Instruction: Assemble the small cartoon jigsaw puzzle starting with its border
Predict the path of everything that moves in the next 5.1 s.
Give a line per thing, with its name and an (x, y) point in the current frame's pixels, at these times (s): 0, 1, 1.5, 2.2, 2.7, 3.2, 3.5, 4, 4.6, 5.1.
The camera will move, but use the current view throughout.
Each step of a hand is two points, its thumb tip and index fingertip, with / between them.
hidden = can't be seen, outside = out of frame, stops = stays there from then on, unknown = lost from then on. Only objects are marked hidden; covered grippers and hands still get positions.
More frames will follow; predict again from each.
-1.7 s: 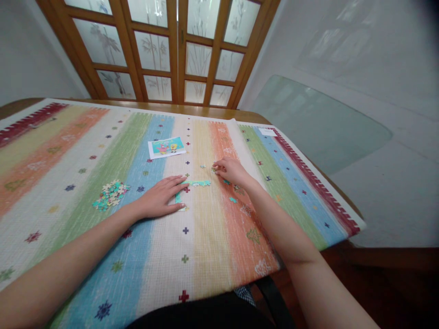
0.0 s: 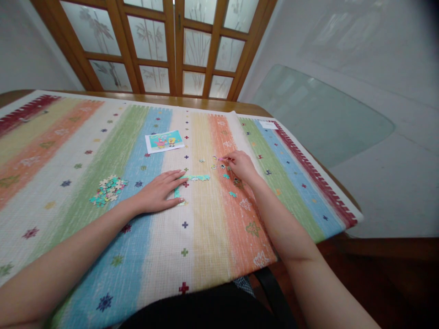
right hand: (226, 160)/(223, 160) (224, 168)/(223, 167) (224, 168)/(225, 166) (226, 168)/(226, 167) (226, 166)/(222, 165) (225, 162)/(220, 162) (225, 162)/(222, 161) (221, 158)/(219, 157) (214, 168)/(215, 165) (214, 168)/(216, 166)

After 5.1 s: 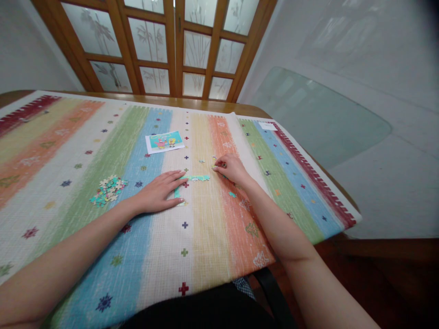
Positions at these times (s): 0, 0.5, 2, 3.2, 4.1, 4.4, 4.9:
right hand: (214, 168)/(216, 167) (216, 162)/(215, 161) (209, 180)/(207, 178) (243, 158)/(238, 159) (225, 166)/(224, 165) stops

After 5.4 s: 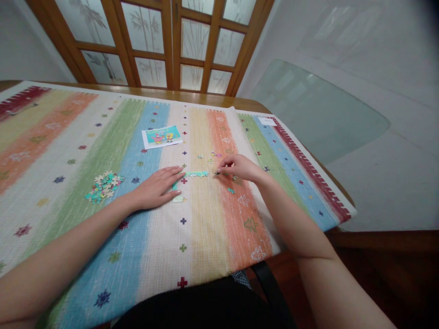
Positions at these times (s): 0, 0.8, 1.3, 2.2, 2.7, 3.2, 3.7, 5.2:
puzzle piece with dark blue and white eye pattern: (216, 173) (209, 189) stops
puzzle piece with black and white markings: hidden (235, 177) (235, 176) (214, 180) (205, 184) (201, 188) (205, 191) (206, 190)
left hand: (180, 193)/(186, 175) (180, 193)/(186, 175) (180, 193)/(186, 176) (179, 192)/(186, 175) (197, 188)/(200, 185) (202, 183)/(196, 188) (203, 186)/(197, 191) (206, 196)/(200, 188)
right hand: (218, 171)/(220, 174) (238, 175)/(236, 174) (234, 179)/(237, 176) (215, 183)/(219, 183) (209, 184)/(209, 187) (216, 186)/(212, 188) (215, 194)/(210, 194) (219, 194)/(213, 192)

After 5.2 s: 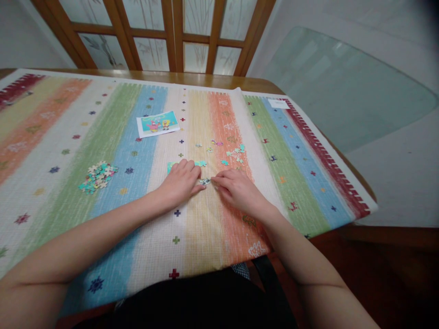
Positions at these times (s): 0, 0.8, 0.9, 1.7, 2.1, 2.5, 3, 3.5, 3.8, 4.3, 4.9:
left hand: (203, 187)/(197, 179) (202, 187)/(198, 180) (203, 187)/(197, 180) (202, 183)/(197, 182) (202, 180)/(196, 181) (196, 175)/(196, 176) (199, 180)/(200, 181) (202, 184)/(204, 184) stops
right hand: (216, 186)/(211, 183) (215, 185)/(209, 182) (214, 184)/(210, 183) (210, 185)/(207, 185) (210, 181)/(206, 179) (205, 179)/(203, 180) (217, 176)/(211, 176) (217, 182)/(211, 187) (214, 185)/(213, 181) stops

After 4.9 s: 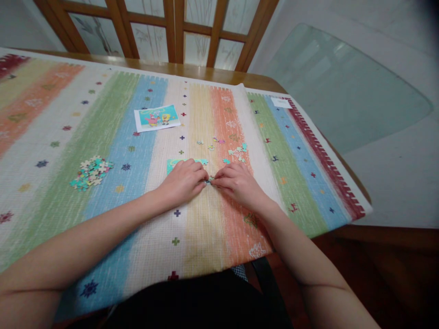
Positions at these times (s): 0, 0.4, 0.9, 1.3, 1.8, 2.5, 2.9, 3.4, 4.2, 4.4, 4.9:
yellow puzzle piece: (210, 146) (210, 146) (210, 146) (210, 146) (210, 146) (210, 146) (210, 146) (210, 146) (211, 149) (207, 154) (202, 171)
left hand: (205, 184)/(205, 182) (205, 183)/(204, 182) (207, 183)/(205, 182) (206, 184)/(205, 182) (206, 184)/(204, 182) (206, 183)/(205, 182) (204, 183)/(205, 182) (201, 177)/(204, 177) (197, 171)/(199, 172) (197, 170)/(200, 166) (202, 171)/(199, 177)
right hand: (215, 186)/(210, 186) (214, 184)/(212, 185) (211, 185)/(212, 187) (214, 183)/(213, 180) (213, 185)/(211, 183) (218, 186)/(212, 186) (242, 159)/(238, 161) (240, 158)/(237, 159) (213, 151)/(215, 150) (209, 154)/(214, 154) (208, 172)/(205, 173)

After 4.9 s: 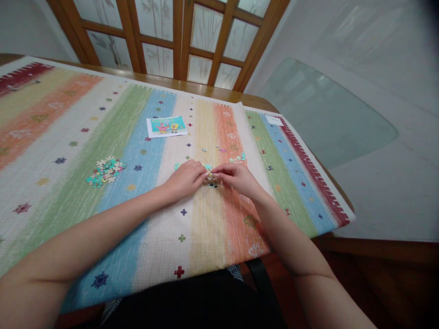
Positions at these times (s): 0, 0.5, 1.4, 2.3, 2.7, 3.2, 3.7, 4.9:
yellow puzzle piece: (209, 174) (210, 173) hidden hidden hidden (217, 156) stops
pale multicolored puzzle piece: (204, 151) (204, 151) (204, 149) (207, 164) (211, 177) (208, 182) stops
left hand: (208, 175)/(205, 180) (207, 175)/(205, 181) (198, 163)/(199, 167) (204, 162)/(201, 168) (207, 172)/(203, 176) (207, 181)/(201, 186) (208, 181)/(203, 184) (206, 180)/(200, 179)
right hand: (214, 175)/(210, 176) (214, 176)/(211, 177) (209, 150)/(206, 149) (206, 164)/(211, 168) (217, 177)/(214, 178) (216, 188)/(212, 189) (215, 189)/(210, 190) (214, 192)/(210, 191)

